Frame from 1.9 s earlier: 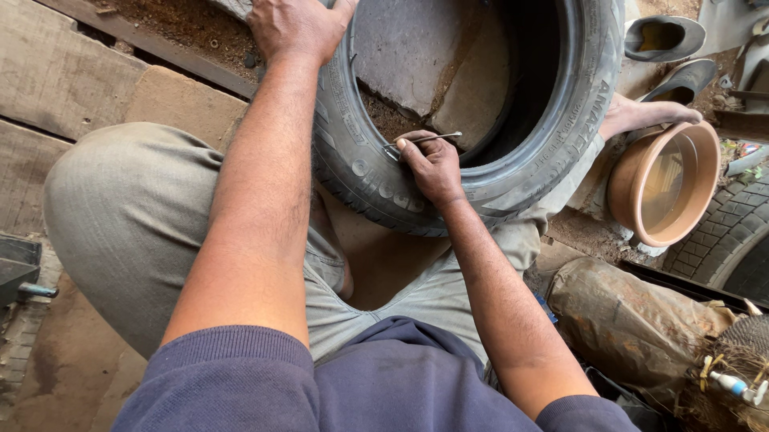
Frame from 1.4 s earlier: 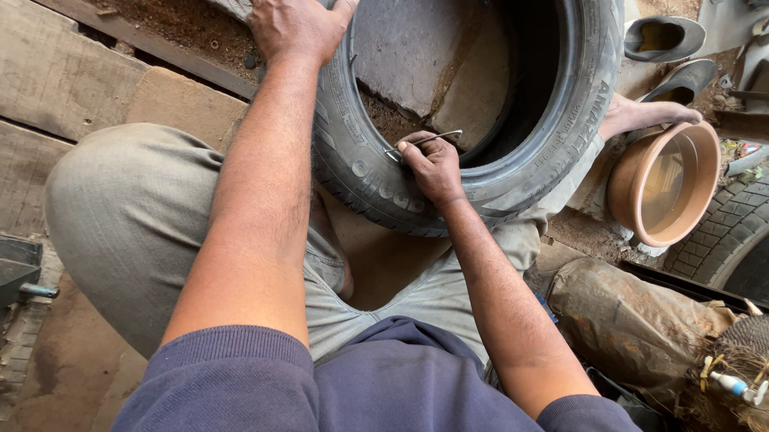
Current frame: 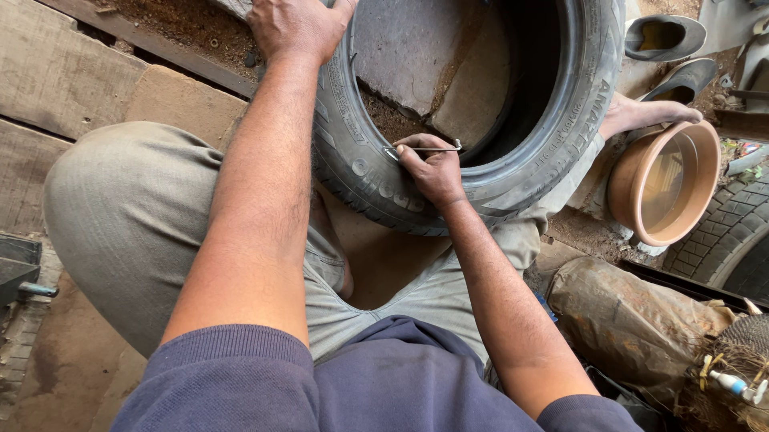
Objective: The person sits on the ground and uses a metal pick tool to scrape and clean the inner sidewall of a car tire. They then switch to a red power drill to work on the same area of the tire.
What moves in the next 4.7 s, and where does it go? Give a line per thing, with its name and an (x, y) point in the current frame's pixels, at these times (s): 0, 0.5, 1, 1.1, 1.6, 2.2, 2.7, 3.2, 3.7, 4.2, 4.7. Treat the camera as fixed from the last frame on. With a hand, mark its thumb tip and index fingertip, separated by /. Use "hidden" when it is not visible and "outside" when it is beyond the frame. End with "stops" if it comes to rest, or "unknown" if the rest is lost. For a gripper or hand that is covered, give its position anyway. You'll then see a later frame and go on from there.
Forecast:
right hand: (400, 149)/(398, 146) (401, 146)/(397, 145) (400, 146)/(398, 145) (401, 146)/(398, 144) (404, 145)/(401, 148) (401, 144)/(398, 143) (400, 144)/(398, 144) (400, 143)/(397, 140) (418, 146)/(416, 146) (405, 148)/(401, 148) (403, 150)/(401, 147)

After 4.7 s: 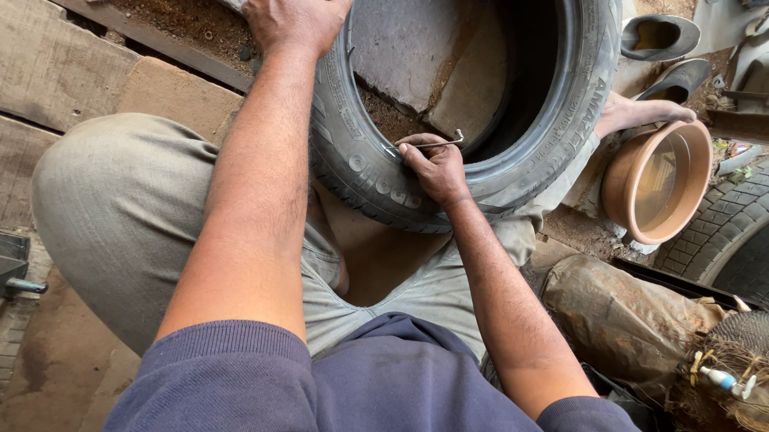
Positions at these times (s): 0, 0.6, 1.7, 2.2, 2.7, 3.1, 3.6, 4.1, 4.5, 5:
hooked metal pick tool: (429, 145) (427, 146) (426, 142) (427, 141) (444, 137) (551, 179) (635, 241) (671, 256) (599, 244) (564, 221)
left hand: outside outside outside outside outside (515, 158)/(520, 147) (627, 227)/(634, 214) (702, 230)/(711, 222) (649, 200)/(654, 193) (603, 184)/(610, 171)
right hand: (401, 148)/(400, 145) (400, 148)/(401, 148) (400, 145)/(400, 147) (401, 143)/(402, 149) (425, 133)/(418, 138) (547, 165)/(531, 163) (638, 226)/(611, 223) (681, 268)/(633, 267) (626, 239)/(626, 217) (567, 216)/(558, 204)

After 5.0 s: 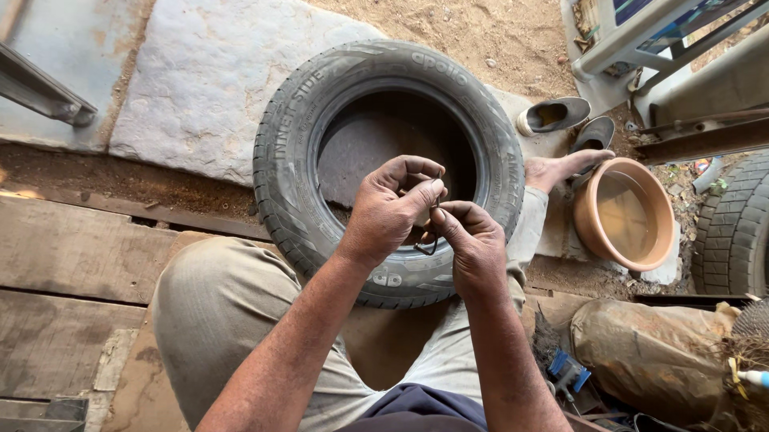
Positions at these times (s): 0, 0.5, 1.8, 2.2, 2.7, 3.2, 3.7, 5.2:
hooked metal pick tool: (435, 218) (449, 214) hidden (485, 262) (477, 271) hidden hidden (426, 183)
red power drill: hidden hidden outside outside outside outside hidden (459, 302)
left hand: (436, 183)/(440, 174) (455, 185)/(458, 180) (547, 308)/(545, 308) (515, 246)/(516, 231) (512, 254)/(519, 244) (494, 222)/(506, 210) (504, 216)/(518, 205) (437, 166)/(446, 154)
right hand: (440, 215)/(435, 210) (455, 218)/(449, 214) (540, 380)/(538, 372) outside outside outside (717, 261)/(705, 244) (492, 334)/(483, 309)

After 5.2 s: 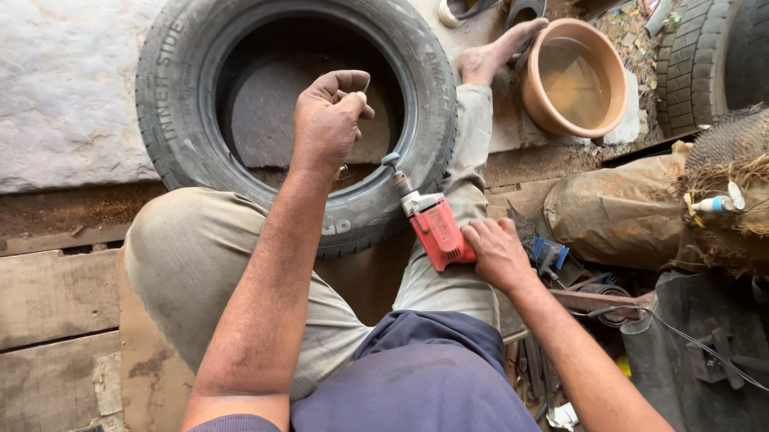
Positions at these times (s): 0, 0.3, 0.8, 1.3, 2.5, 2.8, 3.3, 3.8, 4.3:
hooked metal pick tool: (356, 120) (374, 139) (398, 163) (411, 158) (401, 155) stops
left hand: (360, 97)/(367, 80) (370, 114)/(376, 103) (392, 134)/(393, 139) (398, 138)/(396, 142) (392, 156)/(388, 154) stops
right hand: (478, 249)/(463, 229) (475, 255)/(457, 220) (411, 172)/(398, 167) (426, 170)/(415, 155) (404, 159)/(404, 154) stops

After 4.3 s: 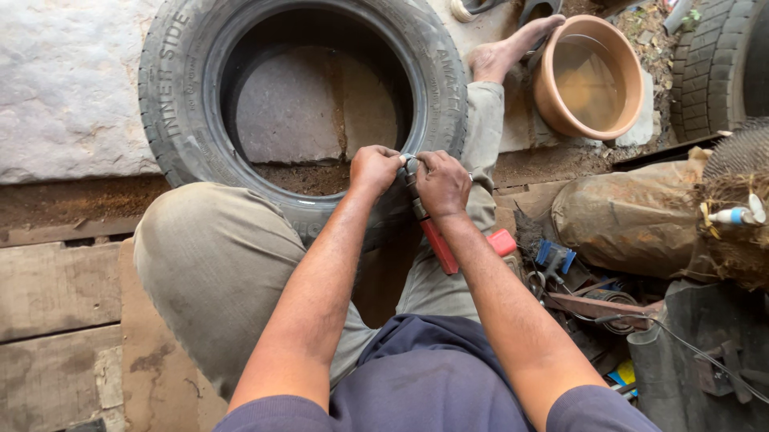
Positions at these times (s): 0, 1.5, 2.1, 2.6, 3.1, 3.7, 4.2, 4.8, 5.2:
hooked metal pick tool: (415, 158) (423, 160) (419, 161) (420, 161) (428, 148) (385, 126) (362, 119) (381, 130) (396, 135)
left hand: (404, 159)/(397, 157) (405, 158)/(398, 156) (404, 159)/(397, 157) (404, 159)/(398, 157) (421, 149)/(414, 149) (375, 97)/(375, 103) (350, 89)/(350, 96) (373, 106)/(370, 96) (392, 113)/(385, 101)
right hand: (418, 162)/(417, 158) (420, 163)/(419, 158) (420, 163)/(419, 158) (417, 163)/(416, 157) (425, 155)/(432, 141) (503, 262)/(476, 223) (499, 265)/(476, 234) (476, 233)/(465, 202) (405, 163)/(403, 160)

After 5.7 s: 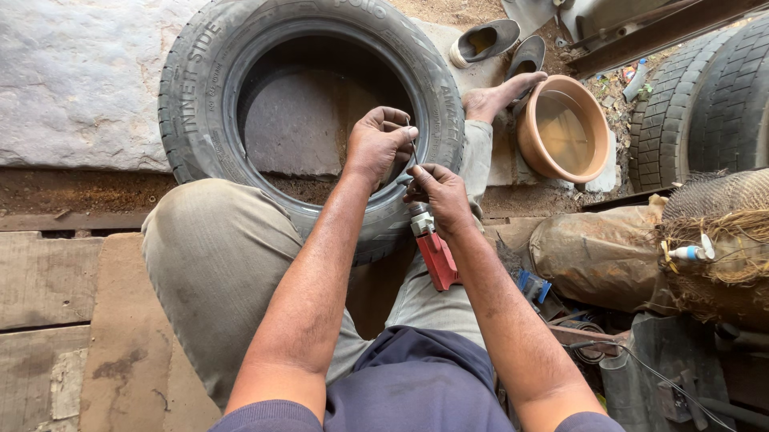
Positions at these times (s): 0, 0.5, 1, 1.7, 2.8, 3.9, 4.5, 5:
hooked metal pick tool: (413, 152) (413, 156) (414, 154) (419, 156) (417, 158) (425, 157) (413, 170) (412, 178)
left hand: (415, 128)/(408, 120) (415, 130)/(411, 124) (420, 138)/(413, 131) (421, 144)/(414, 137) (419, 146)/(412, 137) (413, 138)/(417, 134) (399, 158)/(397, 152) (402, 174)/(399, 170)
right hand: (417, 167)/(409, 171) (418, 167)/(406, 171) (417, 162)/(410, 163) (422, 164)/(418, 158) (422, 166)/(412, 163) (435, 165)/(423, 165) (424, 182)/(422, 174) (422, 186)/(421, 178)

